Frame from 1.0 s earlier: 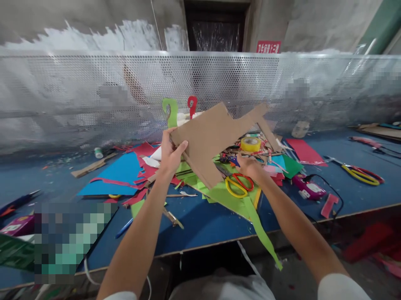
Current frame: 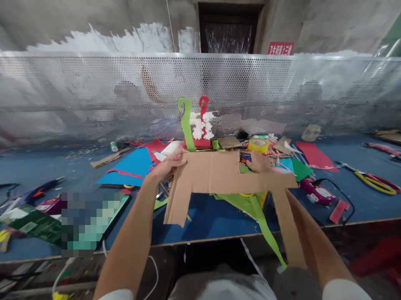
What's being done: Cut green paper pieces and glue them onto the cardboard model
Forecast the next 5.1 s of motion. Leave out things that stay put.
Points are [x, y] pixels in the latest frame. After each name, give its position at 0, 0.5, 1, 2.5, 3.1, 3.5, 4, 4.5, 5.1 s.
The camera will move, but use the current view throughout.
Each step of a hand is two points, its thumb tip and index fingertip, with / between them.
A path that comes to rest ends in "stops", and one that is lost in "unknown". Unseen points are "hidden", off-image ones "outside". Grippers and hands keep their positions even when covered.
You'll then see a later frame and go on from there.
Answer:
brown cardboard sheet with cut-outs: [214, 173] [207, 177] [203, 172] [214, 169] [202, 174] [197, 173] [201, 169] stops
left hand: [187, 161]/[190, 153] [179, 167]/[181, 160] [173, 165]/[174, 159] [177, 171]/[184, 154] [171, 161]/[172, 157] [164, 163]/[164, 159] [182, 165]/[181, 153] [198, 190]/[199, 163] [193, 178]/[200, 165]

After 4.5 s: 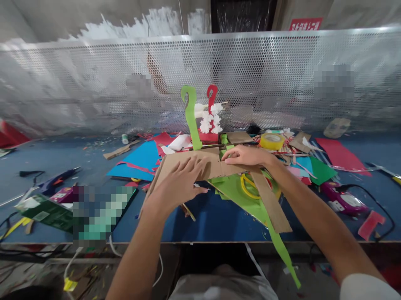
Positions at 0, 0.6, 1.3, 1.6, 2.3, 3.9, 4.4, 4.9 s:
left hand: [203, 188]/[205, 160] [198, 176]/[207, 161] [206, 181]/[214, 159] [201, 156]/[199, 151] [199, 153]/[188, 156] [199, 152]/[189, 156] [199, 152]/[190, 154] [199, 150]/[192, 153]
right hand: [224, 163]/[221, 163] [225, 153]/[216, 140] [223, 157]/[215, 142] [222, 157]/[215, 142] [225, 156]/[215, 142] [222, 169]/[222, 164] unknown

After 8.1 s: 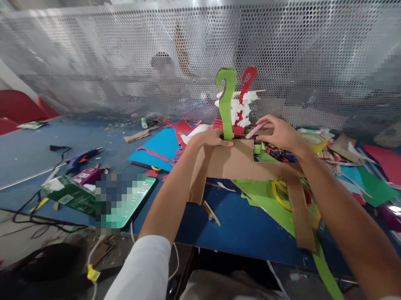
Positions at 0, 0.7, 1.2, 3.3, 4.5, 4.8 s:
pink pen: [256, 130] [269, 128] [264, 133] [264, 130] [257, 154] [258, 154]
right hand: [254, 138]/[256, 126] [258, 136]/[257, 138] [256, 138]/[255, 141] [257, 136]/[258, 142] [259, 155]/[259, 157] [253, 165]/[261, 159]

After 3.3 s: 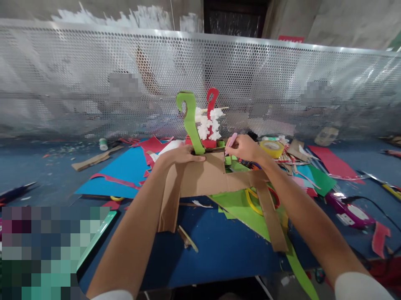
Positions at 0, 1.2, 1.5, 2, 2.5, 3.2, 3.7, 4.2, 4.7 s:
pink pen: [231, 142] [229, 165] [229, 166] [239, 164] [238, 165] [234, 152] [235, 151] [236, 152] [210, 151]
left hand: [205, 159]/[205, 152] [204, 159]/[205, 152] [204, 159]/[204, 152] [204, 160]/[204, 152] [197, 166]/[205, 154] [196, 165]/[203, 154] [197, 165]/[204, 154] [193, 164]/[189, 162] [193, 165]/[186, 166]
right hand: [226, 149]/[228, 154] [230, 167]/[231, 168] [226, 177]/[232, 170] [237, 177]/[245, 169] [235, 177]/[242, 171] [231, 159]/[230, 154] [235, 155]/[231, 155] [237, 155]/[232, 155] [201, 152]/[201, 156]

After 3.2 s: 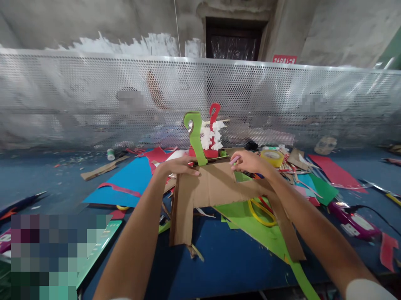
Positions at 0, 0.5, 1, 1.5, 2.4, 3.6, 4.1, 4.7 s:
brown cardboard sheet with cut-outs: [218, 185] [219, 185] [218, 185] [215, 186] [213, 186] [213, 188] [215, 185] [219, 195]
pink pen: [236, 162] [237, 160] [237, 161] [213, 160] [204, 164] [206, 165] [215, 148] [218, 123]
left hand: [199, 175]/[206, 164] [200, 174]/[206, 164] [196, 173]/[192, 171] [196, 174]/[189, 175] [195, 174]/[192, 175] [194, 175]/[189, 176] [194, 174]/[191, 176] [191, 183]/[190, 182]
right hand: [232, 168]/[232, 163] [236, 164]/[232, 164] [238, 164]/[234, 164] [204, 162]/[204, 165] [198, 166]/[198, 167] [200, 166]/[201, 168] [204, 154]/[205, 140] [203, 136]/[206, 126]

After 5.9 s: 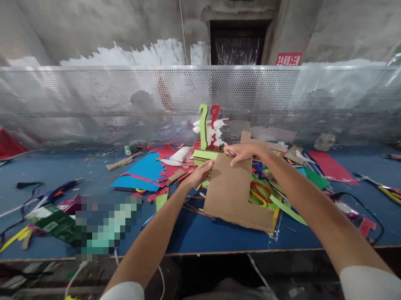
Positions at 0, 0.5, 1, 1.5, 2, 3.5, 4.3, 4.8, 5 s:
brown cardboard sheet with cut-outs: [232, 185] [235, 183] [234, 186] [234, 186] [234, 186] [227, 175] stops
pink pen: [230, 152] [230, 152] [230, 156] [231, 156] [230, 159] [226, 163] [224, 161] [225, 164] [226, 167]
left hand: [213, 164]/[218, 166] [219, 169]/[215, 164] [221, 170]/[218, 162] [220, 170]/[218, 162] [220, 170]/[218, 162] [213, 163]/[211, 158] stops
right hand: [233, 165]/[232, 155] [232, 149]/[224, 150] [225, 157]/[222, 157] [225, 157]/[223, 158] [227, 160]/[224, 162] [224, 165]/[221, 165] [221, 162]/[218, 162] [222, 165]/[219, 167] [222, 168]/[220, 170]

